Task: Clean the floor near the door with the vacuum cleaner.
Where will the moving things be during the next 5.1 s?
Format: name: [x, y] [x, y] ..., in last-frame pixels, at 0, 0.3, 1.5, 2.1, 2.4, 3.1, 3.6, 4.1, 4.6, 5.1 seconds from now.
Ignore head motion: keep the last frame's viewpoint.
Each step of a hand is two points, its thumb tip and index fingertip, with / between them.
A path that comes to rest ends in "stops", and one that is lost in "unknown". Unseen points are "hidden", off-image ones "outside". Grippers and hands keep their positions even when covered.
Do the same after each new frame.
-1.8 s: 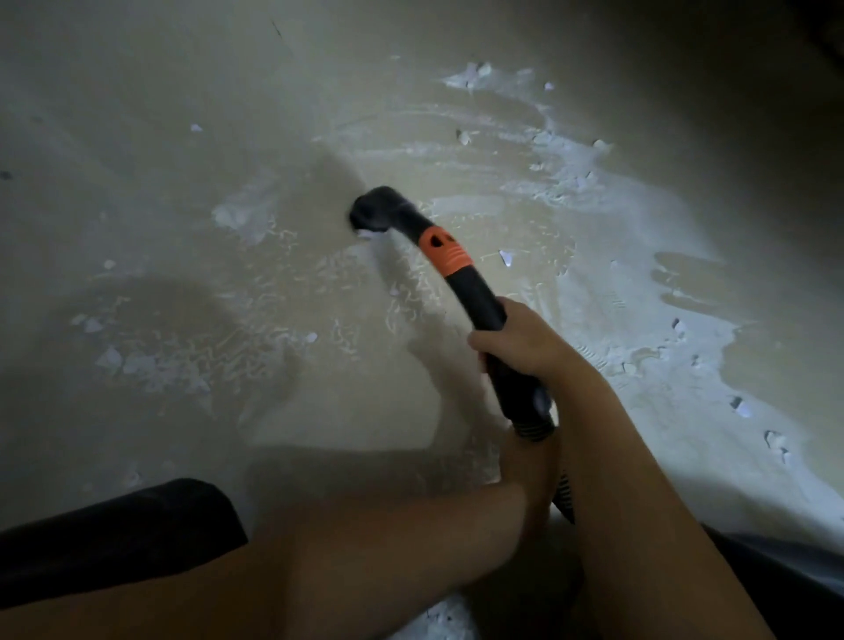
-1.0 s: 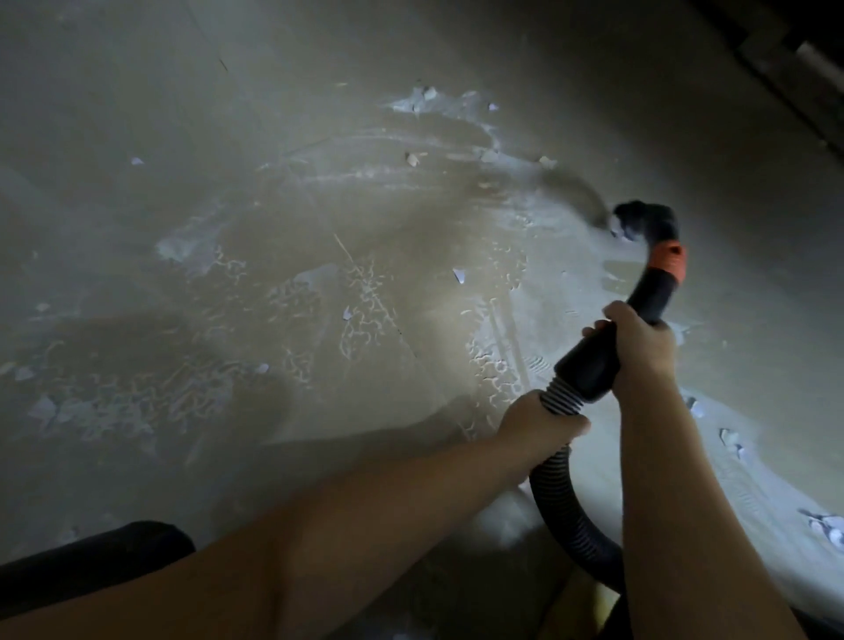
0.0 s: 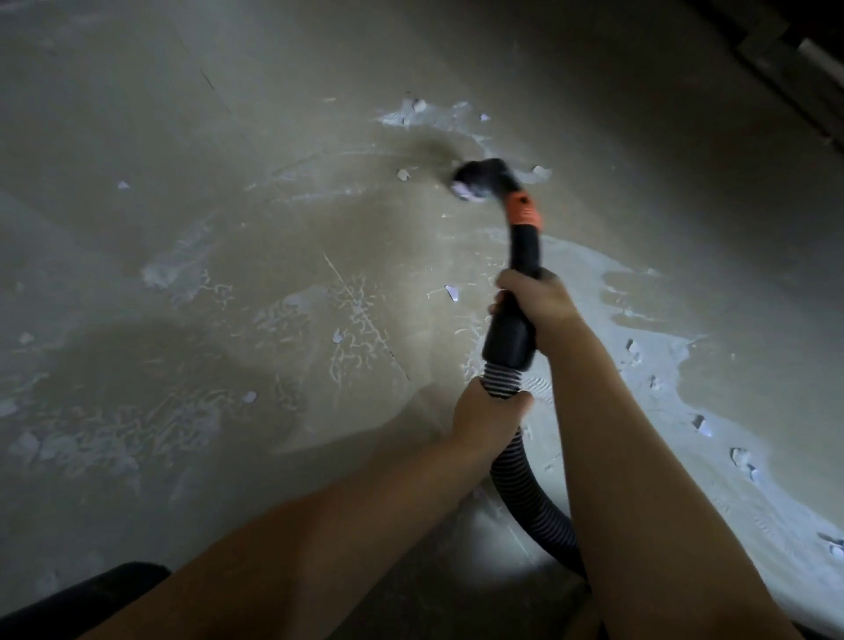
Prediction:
black vacuum hose with orange-collared handle and brush nozzle: [525, 260] [611, 273] [532, 197] [524, 175] [450, 139] [351, 195] [565, 230] [483, 254] [446, 287] [404, 270]
left hand: [521, 394]/[513, 399] [549, 391]/[539, 392] [499, 314]/[485, 319] [473, 283]/[467, 286] [453, 259]/[442, 264] [412, 315]/[408, 320] [532, 358]/[511, 352] [482, 396]/[474, 396] [488, 438]/[480, 443] [458, 406]/[453, 406]
right hand: [495, 283]/[504, 280] [569, 287]/[577, 288] [499, 217]/[509, 217] [491, 191]/[500, 193] [428, 163]/[437, 162] [340, 225]/[347, 221] [528, 251]/[538, 254] [453, 281]/[463, 276] [423, 321]/[432, 313] [388, 303]/[394, 299]

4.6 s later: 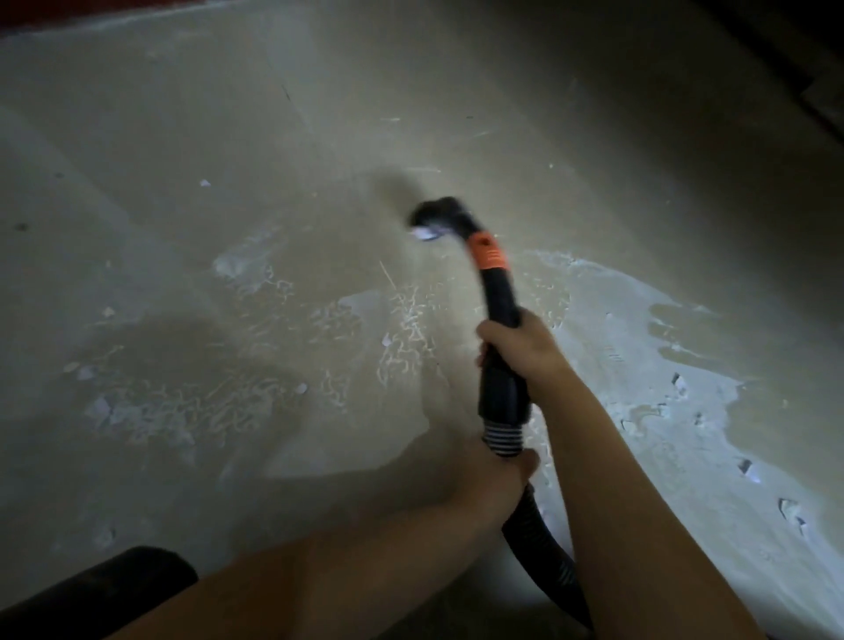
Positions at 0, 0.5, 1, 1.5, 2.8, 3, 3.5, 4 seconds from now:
black vacuum hose with orange-collared handle and brush nozzle: [501, 302] [463, 282] [373, 251] [323, 229] [363, 285] [241, 432] [368, 310] [336, 400]
left hand: [531, 454]/[522, 458] [504, 419]/[498, 418] [455, 363]/[442, 361] [369, 353]/[366, 359] [434, 415]/[436, 430] [410, 496]/[413, 514] [444, 453]/[439, 456] [453, 524]/[434, 528]
right hand: [477, 332]/[485, 325] [445, 312]/[450, 309] [367, 282]/[371, 275] [307, 257]/[315, 253] [348, 321]/[362, 308] [256, 474]/[262, 457] [355, 352]/[370, 343] [333, 450]/[341, 429]

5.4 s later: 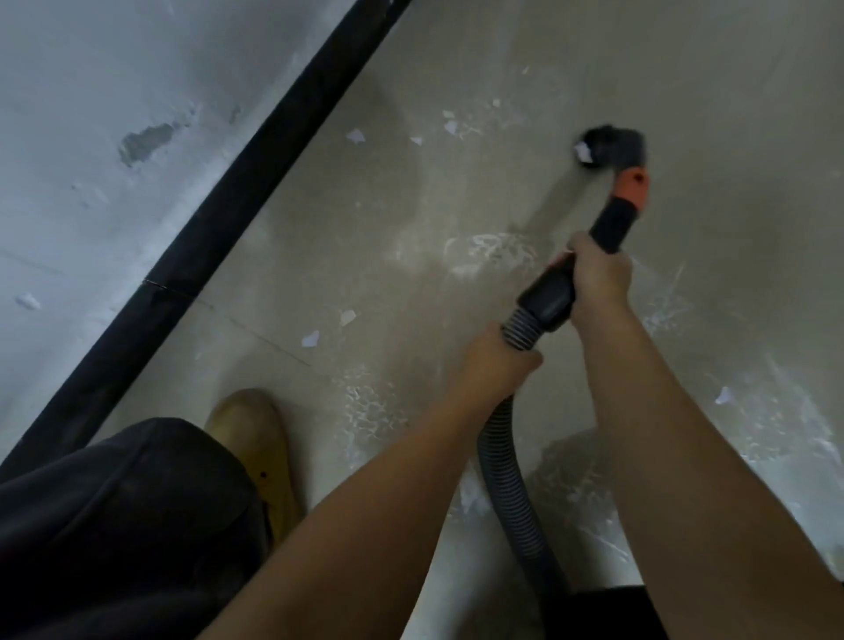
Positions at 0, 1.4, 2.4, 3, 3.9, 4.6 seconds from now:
black vacuum hose with orange-collared handle and brush nozzle: [608, 231] [582, 191] [305, 397] [329, 468] [445, 496] [495, 489]
left hand: [531, 356]/[518, 350] [565, 339]/[556, 341] [441, 504]/[424, 499] [438, 609]/[421, 594] outside outside
right hand: [565, 243]/[573, 247] [544, 221]/[552, 221] [316, 445]/[319, 437] [324, 517]/[325, 522] [420, 538]/[424, 542] [464, 525]/[475, 529]

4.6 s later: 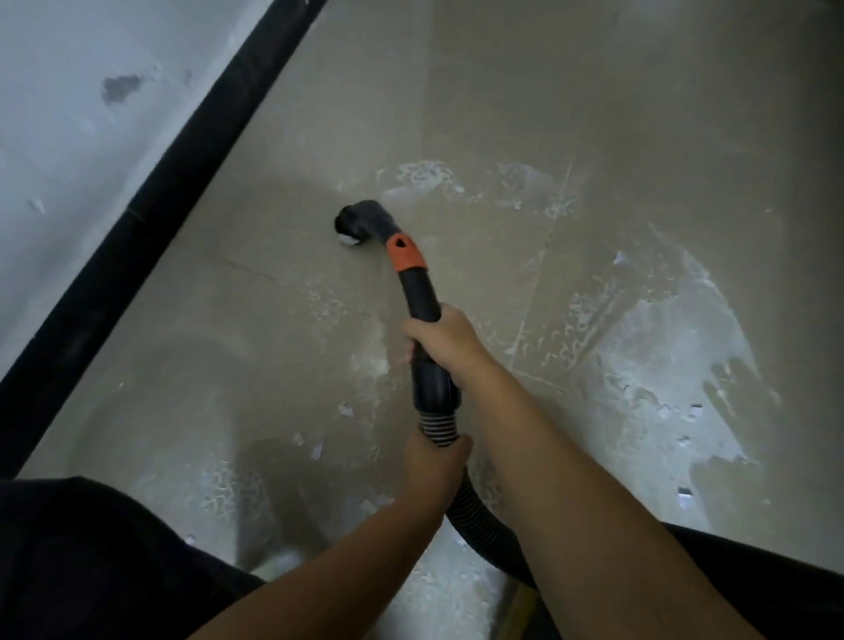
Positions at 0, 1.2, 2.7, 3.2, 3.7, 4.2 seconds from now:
black vacuum hose with orange-collared handle and brush nozzle: [422, 300] [459, 241] [589, 326] [795, 495] [761, 472] [753, 384]
left hand: [461, 442]/[456, 446] [483, 371]/[476, 372] [563, 465]/[557, 459] [650, 541]/[639, 511] [633, 541]/[625, 526] [730, 566]/[700, 530]
right hand: [403, 332]/[410, 330] [438, 269]/[444, 268] [558, 343]/[566, 343] [732, 470]/[740, 480] [705, 454]/[714, 465] [700, 394]/[706, 404]

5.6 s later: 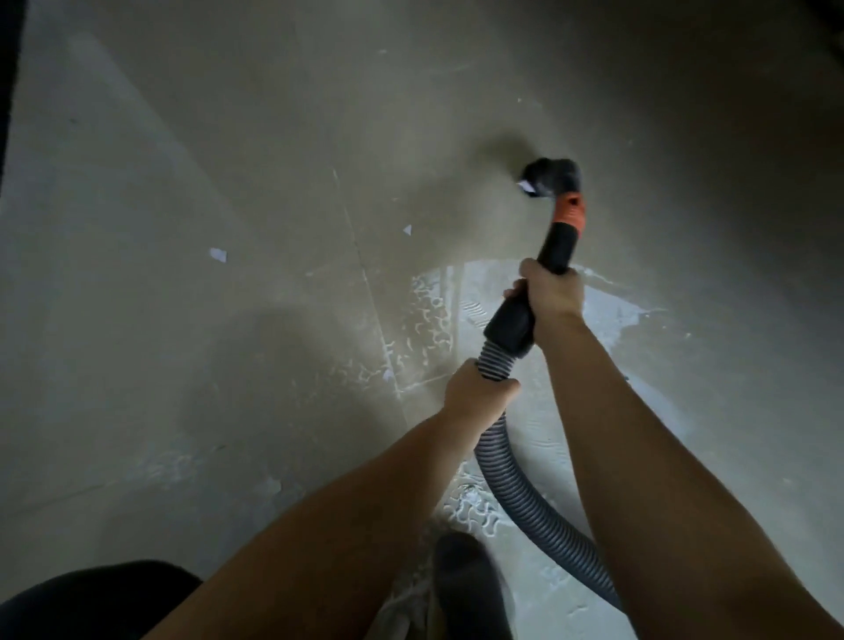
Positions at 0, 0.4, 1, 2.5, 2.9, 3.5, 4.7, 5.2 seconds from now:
black vacuum hose with orange-collared handle and brush nozzle: [555, 253] [415, 268] [435, 313] [547, 413] [618, 450] [718, 473] [587, 134] [718, 229]
left hand: [514, 386]/[503, 387] [492, 400]/[485, 402] [486, 467]/[475, 470] unknown
right hand: [518, 274]/[527, 274] [408, 303]/[412, 297] [413, 344]/[425, 333] [515, 443]/[529, 431] [578, 471]/[591, 463] [666, 481]/[674, 480] [563, 142]/[584, 126] [676, 232]/[725, 234]

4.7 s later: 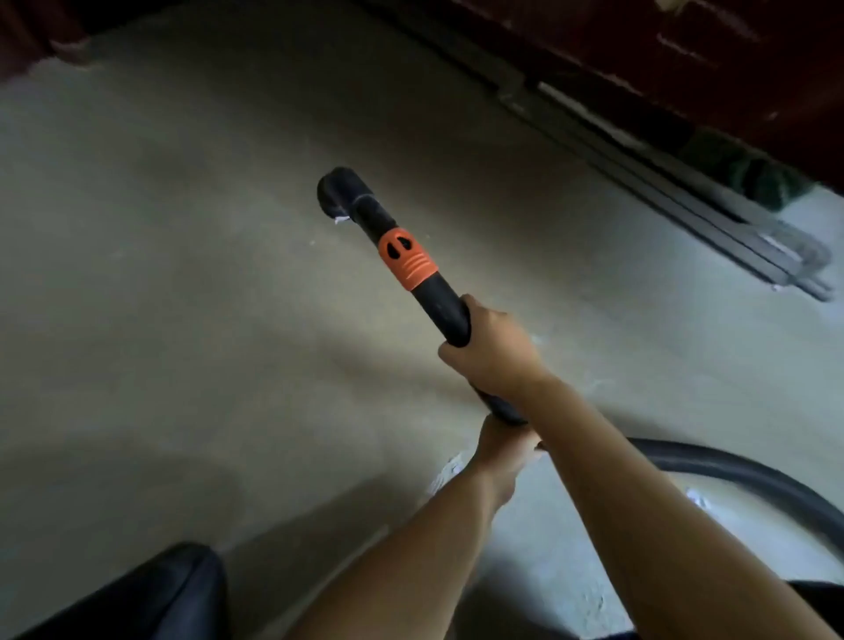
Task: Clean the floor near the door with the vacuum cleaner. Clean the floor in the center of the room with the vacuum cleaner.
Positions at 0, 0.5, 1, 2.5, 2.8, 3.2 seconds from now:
black vacuum hose with orange-collared handle and brush nozzle: [448, 314] [639, 424] outside [681, 530] [649, 579] [564, 540]
right hand: [444, 345]/[450, 321] [614, 437]/[645, 426] outside [639, 504]/[645, 519] [606, 540]/[609, 552] [539, 502]/[538, 517]

